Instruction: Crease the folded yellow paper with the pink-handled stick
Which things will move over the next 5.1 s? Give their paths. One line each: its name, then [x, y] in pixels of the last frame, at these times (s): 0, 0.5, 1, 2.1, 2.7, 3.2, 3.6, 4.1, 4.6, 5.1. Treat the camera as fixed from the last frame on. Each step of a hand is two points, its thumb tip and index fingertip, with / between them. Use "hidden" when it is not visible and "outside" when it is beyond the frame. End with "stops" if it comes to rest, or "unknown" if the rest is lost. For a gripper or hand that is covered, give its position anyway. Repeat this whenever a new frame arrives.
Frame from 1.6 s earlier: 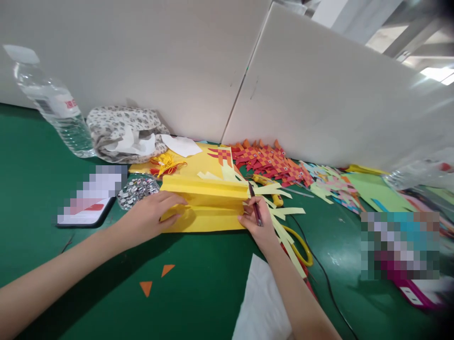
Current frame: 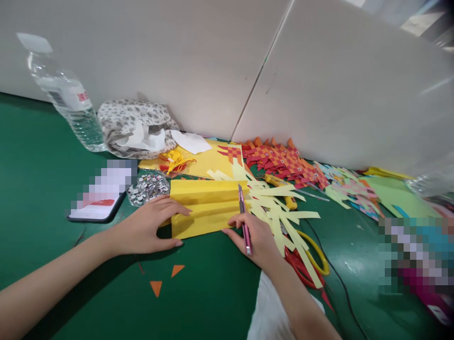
pink-handled craft knife: [245, 222] [253, 223] [232, 224] [224, 211] [239, 204] [230, 212] [250, 208] [268, 203] [215, 237] [212, 236]
left hand: [181, 241]/[190, 217] [176, 230]/[186, 217] [175, 223]/[186, 222] [185, 229]/[173, 232] stops
right hand: [226, 230]/[237, 230] [233, 225]/[243, 232] [216, 236]/[225, 233] [202, 220]/[217, 218] [217, 214]/[228, 213] [215, 219]/[226, 222] [230, 214]/[245, 216] [251, 206]/[261, 211] [209, 245]/[209, 258] [210, 242]/[204, 250]

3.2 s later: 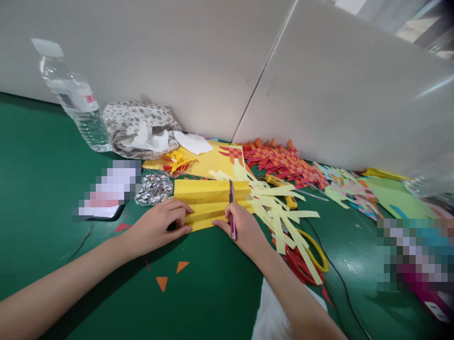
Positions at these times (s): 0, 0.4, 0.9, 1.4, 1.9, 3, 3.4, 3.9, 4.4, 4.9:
pink-handled craft knife: [233, 211] [252, 207] [269, 202] [218, 235] [215, 233] [266, 209] [215, 239] [226, 234] [240, 229] [253, 220]
right hand: [218, 218]/[228, 220] [232, 213]/[246, 214] [252, 205]/[262, 210] [213, 242]/[213, 255] [213, 239]/[207, 247] [255, 211]/[255, 216] [212, 244]/[210, 253] [222, 239]/[217, 246] [239, 231]/[231, 234] [251, 220]/[246, 227]

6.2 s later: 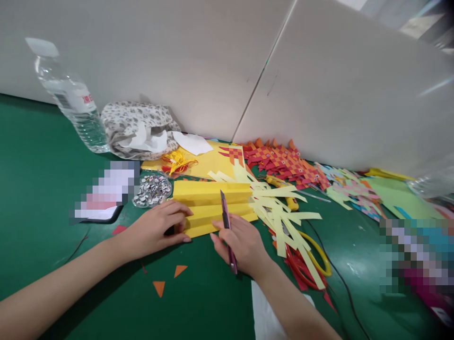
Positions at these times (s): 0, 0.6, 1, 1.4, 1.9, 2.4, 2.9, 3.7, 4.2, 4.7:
pleated yellow paper: [213, 205] [213, 206] [220, 202] [223, 202] [217, 202] stops
pink-handled craft knife: [228, 232] [215, 277] [226, 231] [220, 220] [215, 227] [237, 226] [232, 225] [218, 229] [225, 226] [221, 228]
left hand: [189, 237]/[179, 233] [188, 234]/[180, 233] [183, 224]/[183, 228] [184, 219]/[178, 221] [181, 224]/[171, 217] [180, 226]/[169, 221] stops
right hand: [214, 235]/[216, 240] [199, 284]/[203, 294] [215, 233]/[214, 241] [214, 225]/[212, 234] [211, 231]/[208, 241] [232, 222]/[224, 207] [223, 221]/[220, 224] [205, 231]/[202, 229] [209, 227]/[210, 227] [207, 230]/[205, 229]

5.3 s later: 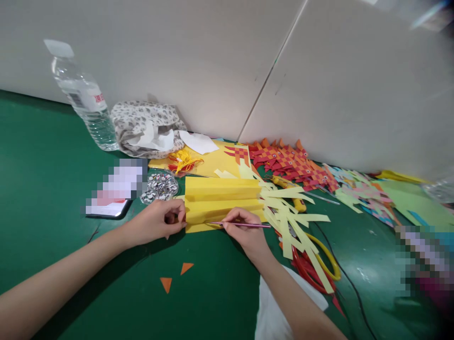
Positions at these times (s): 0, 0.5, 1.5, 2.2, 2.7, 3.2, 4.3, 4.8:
pink-handled craft knife: [239, 224] [237, 223] [230, 223] [241, 221] [223, 226] [223, 226] [239, 222] [249, 219]
right hand: [223, 224]/[226, 226] [215, 221]/[218, 221] [214, 222]/[217, 226] [222, 219]/[228, 224] [207, 226]/[209, 226] [206, 226]/[208, 226] [224, 221]/[227, 224] [231, 216]/[236, 220]

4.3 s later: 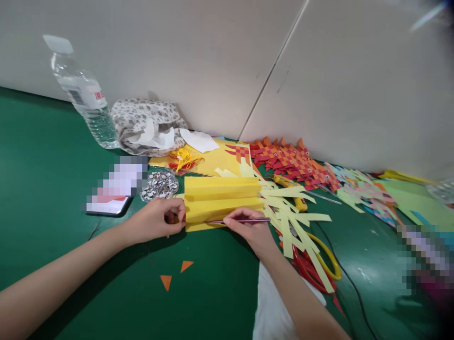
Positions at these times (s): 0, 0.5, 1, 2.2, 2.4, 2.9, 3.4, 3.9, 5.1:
pink-handled craft knife: [239, 221] [250, 218] [223, 226] [222, 228] [221, 228] [223, 227] [222, 229] [228, 225] [232, 227]
right hand: [224, 220]/[227, 223] [232, 215]/[237, 219] [207, 224]/[209, 227] [205, 228]/[207, 229] [206, 228]/[207, 228] [205, 227]/[208, 228] [205, 229]/[207, 230] [212, 223]/[217, 228] [213, 223]/[220, 227]

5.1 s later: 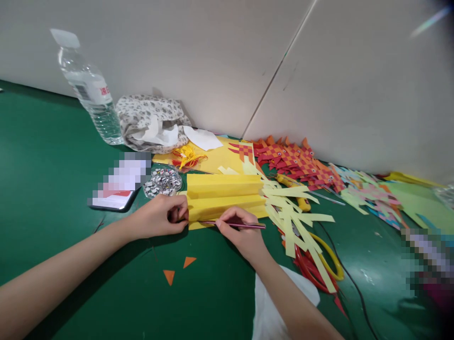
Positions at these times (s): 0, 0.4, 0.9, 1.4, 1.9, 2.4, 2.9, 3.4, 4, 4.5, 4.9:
pink-handled craft knife: [235, 225] [225, 228] [232, 226] [235, 226] [226, 228] [225, 235] [224, 238] [227, 233] [247, 225] [260, 221] [251, 223]
left hand: [183, 222]/[177, 219] [182, 222]/[178, 218] [182, 221]/[176, 219] [183, 221]/[177, 219] [183, 222]/[177, 220] [184, 222]/[177, 219] [183, 223]/[176, 219] [184, 223]/[178, 220] [184, 223]/[176, 221] [185, 221]/[180, 218] [191, 218]/[183, 202]
right hand: [216, 221]/[223, 225] [208, 227]/[210, 228] [214, 222]/[220, 227] [217, 222]/[223, 226] [209, 227]/[211, 227] [207, 233]/[209, 233] [206, 241]/[207, 238] [210, 232]/[212, 233] [229, 223]/[233, 225] [241, 218]/[246, 220] [232, 217]/[238, 220]

